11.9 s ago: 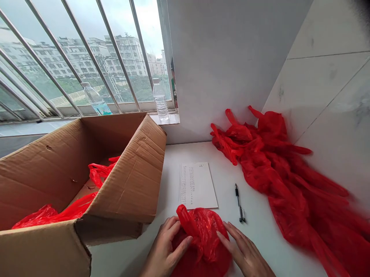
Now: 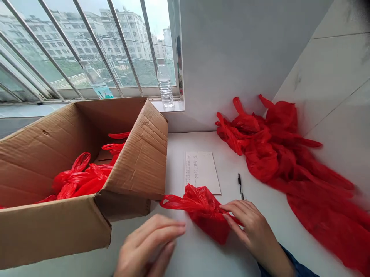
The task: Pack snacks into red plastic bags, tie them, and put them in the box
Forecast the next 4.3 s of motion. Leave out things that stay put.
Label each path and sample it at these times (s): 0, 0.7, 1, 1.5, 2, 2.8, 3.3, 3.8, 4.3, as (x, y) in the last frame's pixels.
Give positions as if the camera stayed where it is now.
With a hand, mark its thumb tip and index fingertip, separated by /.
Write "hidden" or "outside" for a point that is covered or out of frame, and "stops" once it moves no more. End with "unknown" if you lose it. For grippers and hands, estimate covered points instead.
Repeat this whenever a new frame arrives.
red plastic bag of snacks: (203, 211) (205, 215) (207, 214) (212, 218) (209, 221) (208, 234) (209, 226) (204, 233) (208, 241)
left hand: (168, 242)/(183, 231) (202, 211)/(204, 211) (197, 210)/(199, 215) (199, 217)/(207, 203) (176, 213)/(181, 210) (180, 241)/(182, 256) (192, 241)/(182, 245) (185, 258)/(181, 232) (195, 254)/(189, 257)
right hand: (227, 215)/(221, 212) (217, 210)/(211, 207) (221, 211)/(214, 215) (225, 221)/(225, 207) (259, 207)/(256, 203) (212, 249)/(219, 256) (226, 233)/(227, 206) (240, 237)/(224, 212) (254, 259)/(228, 217)

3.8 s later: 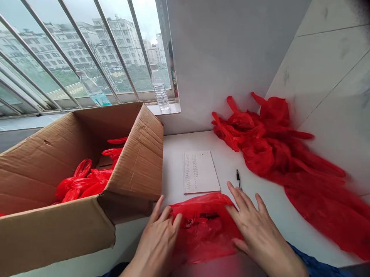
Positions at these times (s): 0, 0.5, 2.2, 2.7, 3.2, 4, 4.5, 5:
red plastic bag of snacks: (205, 229) (209, 236) (212, 229) (201, 234) (198, 215) (199, 219) (200, 220) (204, 224)
left hand: (188, 253)/(183, 229) (197, 248)/(192, 252) unknown
right hand: (239, 230)/(223, 207) (252, 249)/(226, 211) (269, 224)/(275, 230) (230, 255)/(226, 198) (208, 191)/(194, 188) (216, 204)/(200, 204) (254, 228)/(261, 236) (245, 247)/(239, 197)

